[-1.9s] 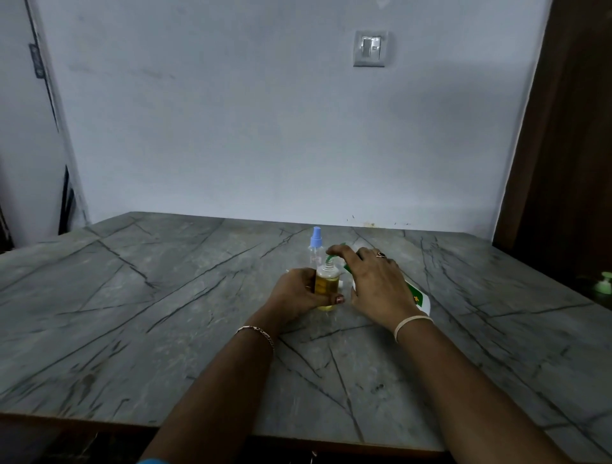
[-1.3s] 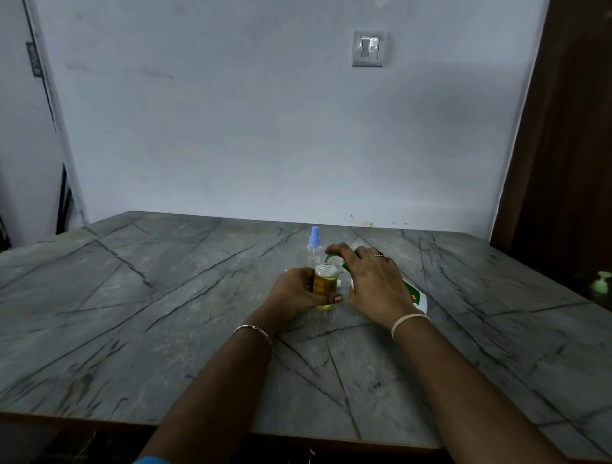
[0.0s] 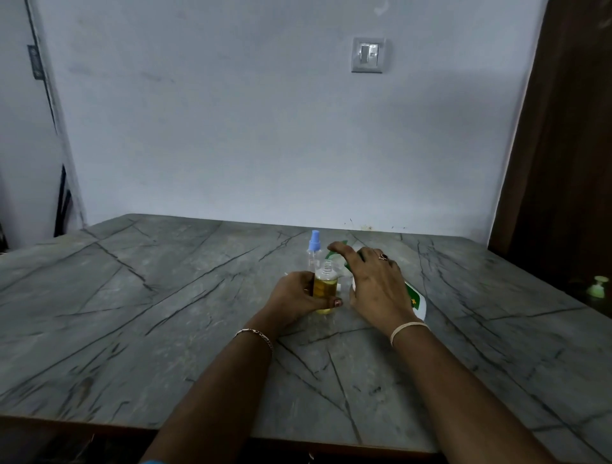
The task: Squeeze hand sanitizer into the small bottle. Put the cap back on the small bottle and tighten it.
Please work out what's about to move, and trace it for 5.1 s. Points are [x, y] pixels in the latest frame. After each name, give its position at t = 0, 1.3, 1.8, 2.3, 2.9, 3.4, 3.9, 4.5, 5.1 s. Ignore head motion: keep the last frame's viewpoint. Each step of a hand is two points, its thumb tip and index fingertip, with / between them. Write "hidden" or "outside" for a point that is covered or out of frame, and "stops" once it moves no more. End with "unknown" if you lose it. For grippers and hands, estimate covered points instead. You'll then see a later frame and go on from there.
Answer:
white sanitizer bottle with green pump: [383, 288] [384, 290] [384, 291] [381, 288] [388, 269] [400, 270] stops
small bottle of yellow liquid: [325, 290] [325, 291] [325, 291] [324, 290] [325, 288] [322, 287] [319, 286] [303, 279] [303, 277]
white spray cap with tube: [339, 287] [339, 287] [339, 287] [339, 287] [339, 287] [339, 287] [339, 287] [339, 287] [322, 279]
left hand: [341, 301]/[329, 282] [342, 303]/[329, 285] [342, 303]/[329, 286] [340, 306]/[330, 286] [340, 306]/[330, 285] [335, 304]/[319, 276] [332, 301]/[318, 275] [317, 291]/[303, 269] [319, 288]/[297, 268]
right hand: [349, 283]/[335, 240] [346, 290]/[331, 247] [345, 288]/[330, 246] [344, 285]/[329, 242] [368, 256]/[384, 224] [384, 249]/[407, 228] [388, 246]/[429, 224] [330, 275]/[330, 259] [318, 286]/[322, 273]

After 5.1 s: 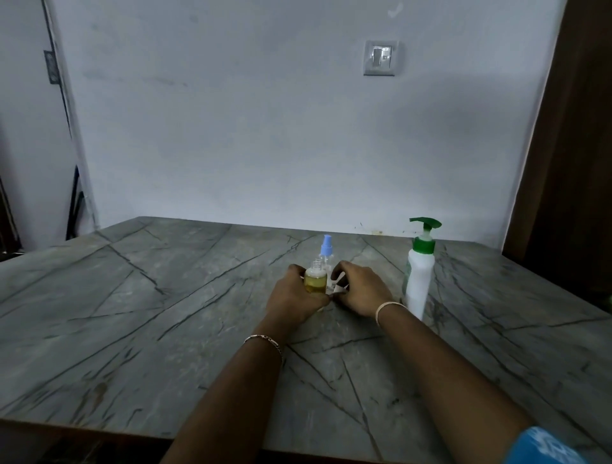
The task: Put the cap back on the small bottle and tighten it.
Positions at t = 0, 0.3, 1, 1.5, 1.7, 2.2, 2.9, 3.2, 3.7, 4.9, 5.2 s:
small bottle of yellow liquid: [316, 283] [315, 287] [320, 288] [323, 291] stops
white spray cap with tube: [338, 286] [347, 270] [368, 230] [367, 224] [359, 227] [338, 238] [326, 259] stops
left hand: [332, 295]/[309, 273] [330, 292]/[306, 274] [335, 294]/[312, 274] [338, 297]/[315, 274] [336, 297]/[314, 274] [337, 297]/[317, 275] [335, 298]/[328, 281] stops
right hand: [330, 293]/[334, 279] [335, 276]/[342, 265] [360, 215]/[358, 226] [357, 204]/[364, 229] [346, 212]/[355, 233] [323, 233]/[335, 245] [324, 260]/[316, 252] [311, 262]/[329, 261] [355, 247]/[339, 248] [337, 256]/[326, 254] [340, 258]/[333, 252]

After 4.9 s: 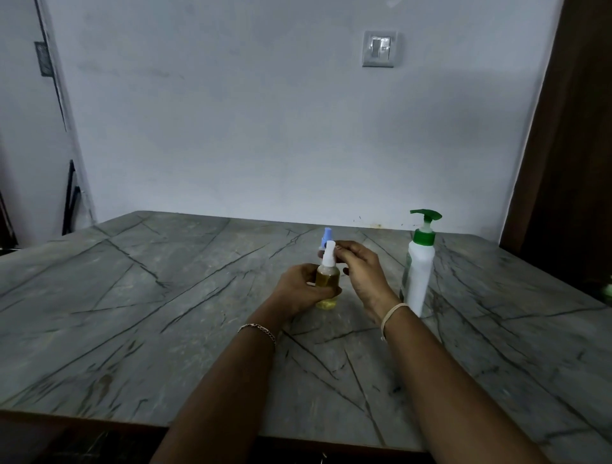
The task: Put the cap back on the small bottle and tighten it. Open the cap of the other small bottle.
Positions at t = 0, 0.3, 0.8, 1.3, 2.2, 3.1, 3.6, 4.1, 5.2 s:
small bottle of yellow liquid: [327, 287] [326, 287] [326, 287] [326, 287] [327, 286] [285, 271] [272, 263] stops
white spray cap with tube: [329, 255] [329, 254] [330, 253] [330, 254] [330, 254] [286, 244] [273, 238] stops
left hand: [341, 290]/[329, 272] [341, 291]/[329, 273] [338, 289]/[333, 278] [341, 290]/[334, 276] [339, 293]/[334, 281] [304, 272]/[276, 258] [283, 268]/[257, 253] [281, 262]/[254, 243] [314, 274]/[303, 262]
right hand: [339, 248]/[327, 246] [341, 250]/[334, 244] [318, 255]/[324, 246] [326, 254]/[323, 246] [324, 256]/[330, 242] [325, 274]/[336, 256] [327, 273]/[333, 263] [328, 266]/[336, 259] [312, 251]/[320, 241]

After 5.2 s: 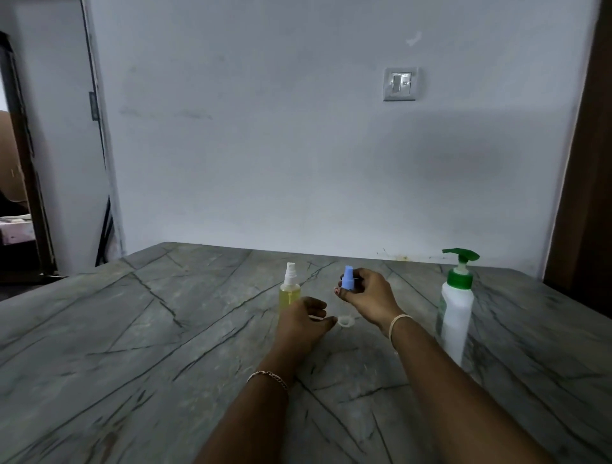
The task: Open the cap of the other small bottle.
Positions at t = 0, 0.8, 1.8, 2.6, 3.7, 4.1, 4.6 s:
small empty clear bottle: [346, 307] [347, 330] [356, 336] [359, 333] [356, 334] [350, 332] [251, 311]
blue spray cap with tube: [348, 278] [346, 297] [358, 303] [360, 301] [389, 275] [408, 269] [339, 291]
left hand: [337, 317]/[324, 301] [357, 337]/[350, 313] [365, 346]/[362, 329] [370, 346]/[365, 327] [365, 355]/[365, 329] [357, 354]/[354, 329] [267, 331]/[250, 304]
right hand: [334, 291]/[343, 279] [331, 301]/[343, 291] [350, 306]/[347, 292] [348, 306]/[359, 289] [375, 276]/[387, 264] [395, 265]/[407, 261] [333, 297]/[338, 287]

